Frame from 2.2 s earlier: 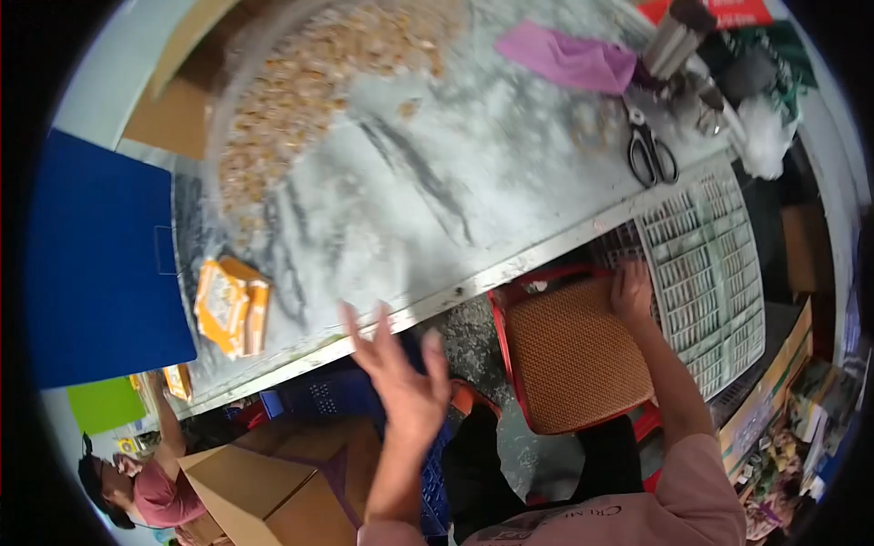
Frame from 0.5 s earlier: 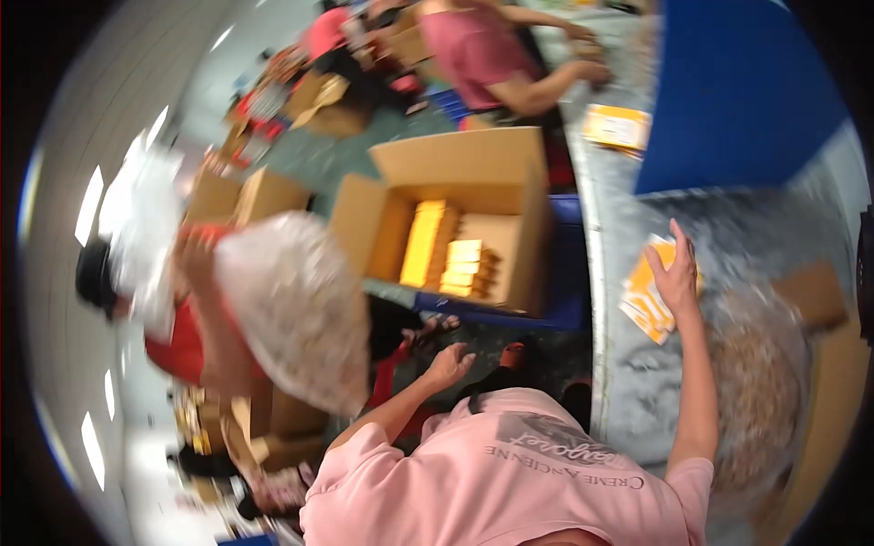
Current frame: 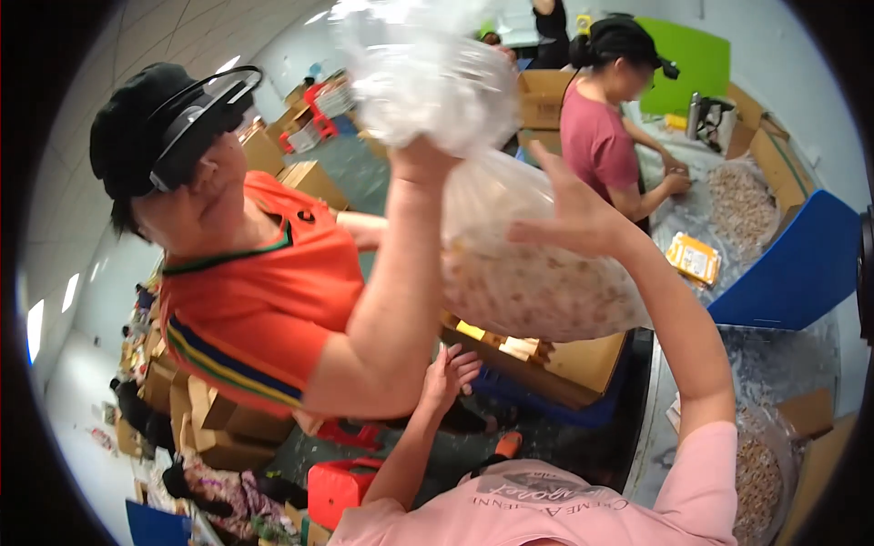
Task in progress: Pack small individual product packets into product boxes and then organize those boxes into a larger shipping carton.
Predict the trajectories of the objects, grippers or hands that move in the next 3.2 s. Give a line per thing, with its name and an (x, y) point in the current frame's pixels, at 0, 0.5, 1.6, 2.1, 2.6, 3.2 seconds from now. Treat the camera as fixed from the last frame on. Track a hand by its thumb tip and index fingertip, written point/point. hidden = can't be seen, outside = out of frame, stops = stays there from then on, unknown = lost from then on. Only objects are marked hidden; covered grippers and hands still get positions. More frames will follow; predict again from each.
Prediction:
clear plastic bag of packets: (526, 259) (596, 289) (751, 364) (747, 372) (729, 365) (770, 349)
left hand: (442, 351)/(461, 348) (585, 169)/(594, 148) (752, 312)/(756, 306) (653, 364)/(652, 371) (677, 371)/(671, 374) (729, 369)/(722, 360)
right hand: (501, 243)/(527, 148) (571, 236)/(584, 195) (801, 395)/(802, 388) (741, 361)/(772, 350) (789, 324)/(779, 325) (829, 335)/(822, 332)

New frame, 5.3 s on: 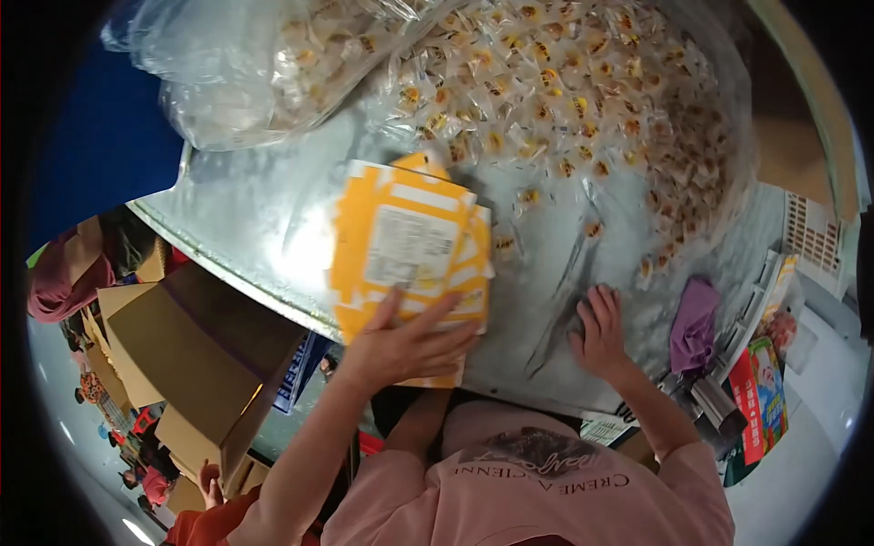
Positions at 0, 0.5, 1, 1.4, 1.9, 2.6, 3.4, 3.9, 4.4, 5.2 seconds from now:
open cardboard shipping carton: (198, 362) (198, 362) (198, 362) (198, 362) (198, 362) (198, 362) (198, 362) (198, 362) (198, 362) (224, 371)
blue plastic crate: (300, 371) (300, 371) (300, 371) (300, 371) (300, 371) (300, 371) (300, 371) (300, 371) (282, 333) (326, 341)
stack of flat yellow boxes: (412, 266) (412, 266) (412, 266) (334, 254) (331, 233) (322, 246) stops
yellow product box: hidden hidden hidden hidden hidden (390, 342) (482, 433) (453, 411) (445, 391) (470, 292)
left hand: (445, 362)/(473, 331) (409, 343)/(442, 346) (458, 328)/(456, 311) (413, 342)/(358, 327) (401, 292)/(328, 258) (338, 319)/(341, 303) (434, 370)/(439, 360) (324, 319)/(336, 315) (316, 330)/(320, 330) (261, 445)/(256, 447)
right hand: (573, 327)/(578, 304) (571, 327)/(578, 299) (597, 278)/(623, 256) (392, 242)/(401, 177) (362, 242)/(331, 212) (463, 293)/(497, 250) (544, 354)/(524, 347) (504, 367)/(487, 341) (496, 355)/(487, 330) (535, 252)/(516, 232)

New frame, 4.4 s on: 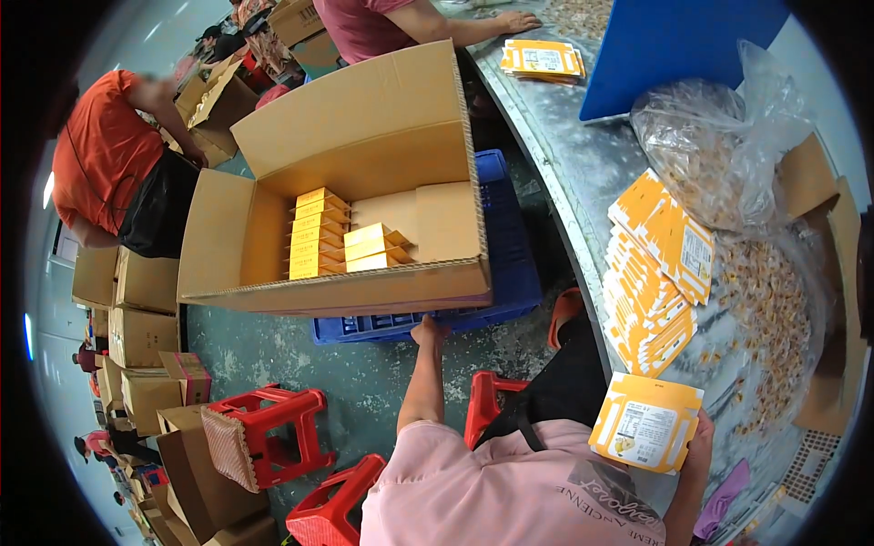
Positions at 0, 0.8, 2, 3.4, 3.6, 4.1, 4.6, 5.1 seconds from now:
open cardboard shipping carton: (355, 212) (371, 234) (383, 218) (403, 271) (415, 272) (385, 275) (356, 260) (345, 246)
blue plastic crate: (464, 280) (449, 328) stops
yellow product box: (645, 423) (675, 374) (698, 387) stops
left hand: (434, 313)/(432, 317) (412, 317)/(413, 311) (221, 295)/(217, 313) (515, 391)/(517, 370) (324, 383)/(287, 362) (297, 383)/(297, 363) (367, 402)/(353, 374) (377, 368)/(363, 321)
right hand: (686, 417)/(682, 403) (706, 386)/(699, 370) (560, 311)/(572, 276) (551, 345)/(581, 285) (586, 358)/(637, 318) (579, 295)/(612, 254) (518, 256)/(545, 229) (434, 303)/(481, 264)

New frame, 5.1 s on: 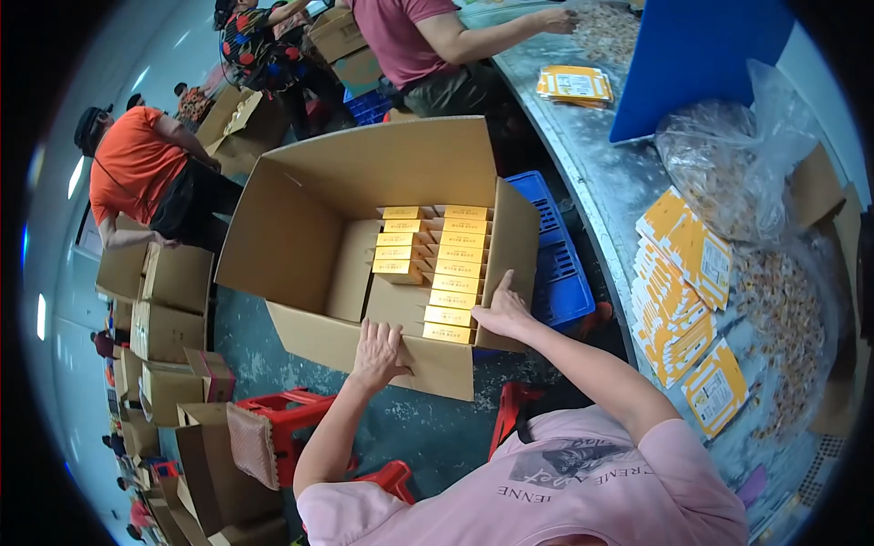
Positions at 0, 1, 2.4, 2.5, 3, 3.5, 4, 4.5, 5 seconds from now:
open cardboard shipping carton: (389, 253) (492, 262) (600, 315) stops
yellow product box: (714, 389) (714, 389) (690, 433) (690, 435) (688, 436) (700, 455) (722, 409) (707, 439) (706, 451)
left hand: (411, 373)/(400, 326) (534, 348)/(519, 310) (684, 374)/(676, 387) (687, 370)/(681, 383) (682, 388)/(678, 396) (658, 482)/(725, 427) (704, 430)/(729, 360) (705, 414)/(693, 417) (696, 437)/(698, 429)
right hand: (471, 310)/(514, 275) (553, 329)/(561, 280) (708, 452)/(708, 439) (708, 455)/(708, 440) (702, 435)/(705, 424) (706, 439)/(705, 434) (730, 431)/(748, 417) (723, 440)/(723, 419) (705, 453)/(709, 447)

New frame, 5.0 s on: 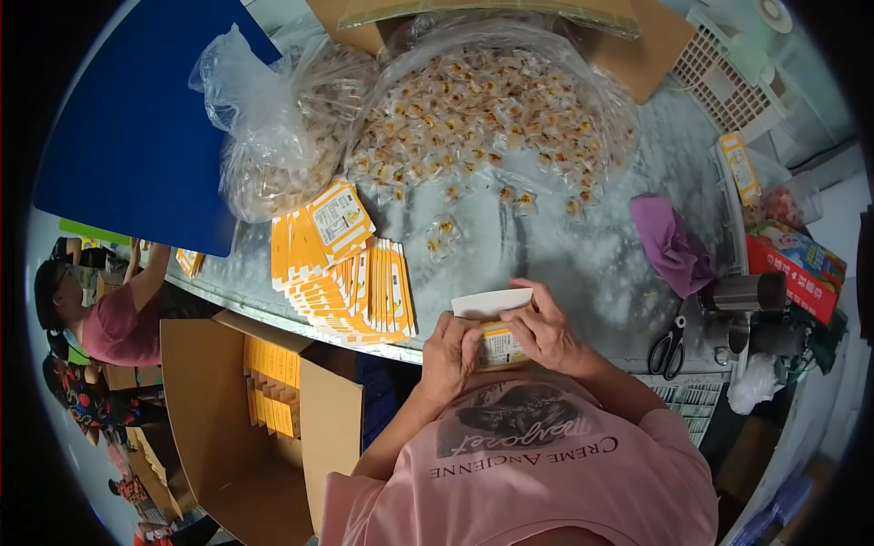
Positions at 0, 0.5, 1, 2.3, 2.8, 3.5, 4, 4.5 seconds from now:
yellow product box: (496, 332) (451, 310) (433, 334) (446, 336) stops
handful of small clear packets: hidden hidden hidden (513, 267) (503, 264) (517, 291) (509, 294) (504, 301)
left hand: (478, 330)/(473, 321) (412, 322)/(406, 304) (415, 377)/(394, 362) (457, 371)/(428, 311) stops
right hand: (511, 322)/(510, 311) (494, 230)/(509, 189) (452, 256)/(449, 235) (545, 286)/(553, 250) (514, 288)/(517, 257) (539, 231)/(549, 206) (480, 249)/(479, 228) (494, 325)/(477, 277)

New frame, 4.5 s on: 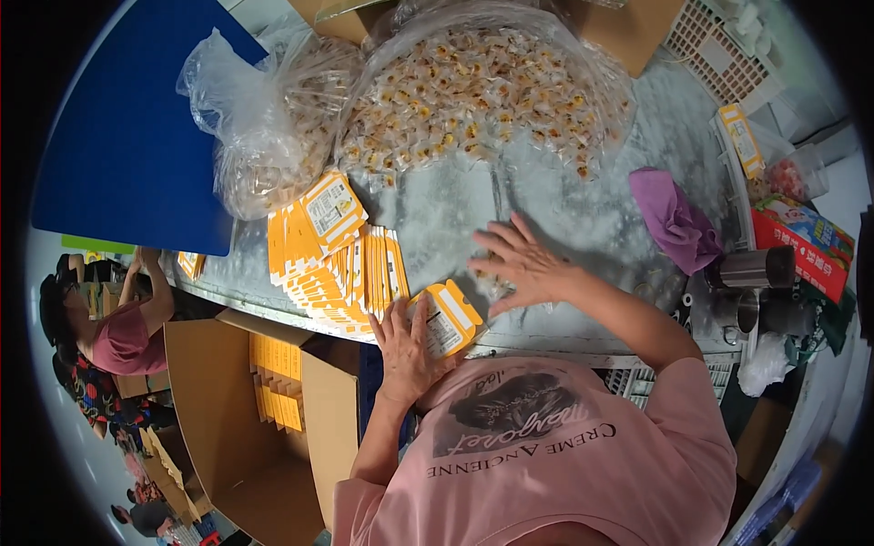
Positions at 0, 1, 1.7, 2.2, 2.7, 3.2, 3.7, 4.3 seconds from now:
yellow product box: (442, 321) (473, 295) (466, 293) (473, 290) (473, 290) (473, 289) (498, 260) (498, 307)
handful of small clear packets: (503, 284) (527, 279) (481, 234) hidden hidden hidden hidden hidden
left hand: (458, 355)/(421, 297) (473, 332)/(462, 265) (470, 327)/(448, 267) (475, 324)/(457, 262) (481, 322)/(458, 264) (480, 321)/(457, 261) (513, 297)/(447, 254) (476, 308)/(447, 270)
right hand: (494, 310)/(473, 261) (538, 314)/(544, 259) (493, 229)/(481, 220) (515, 281)/(507, 259) (550, 309)/(551, 291) (521, 280)/(516, 273) (531, 276)/(551, 234) (531, 289)/(524, 258)

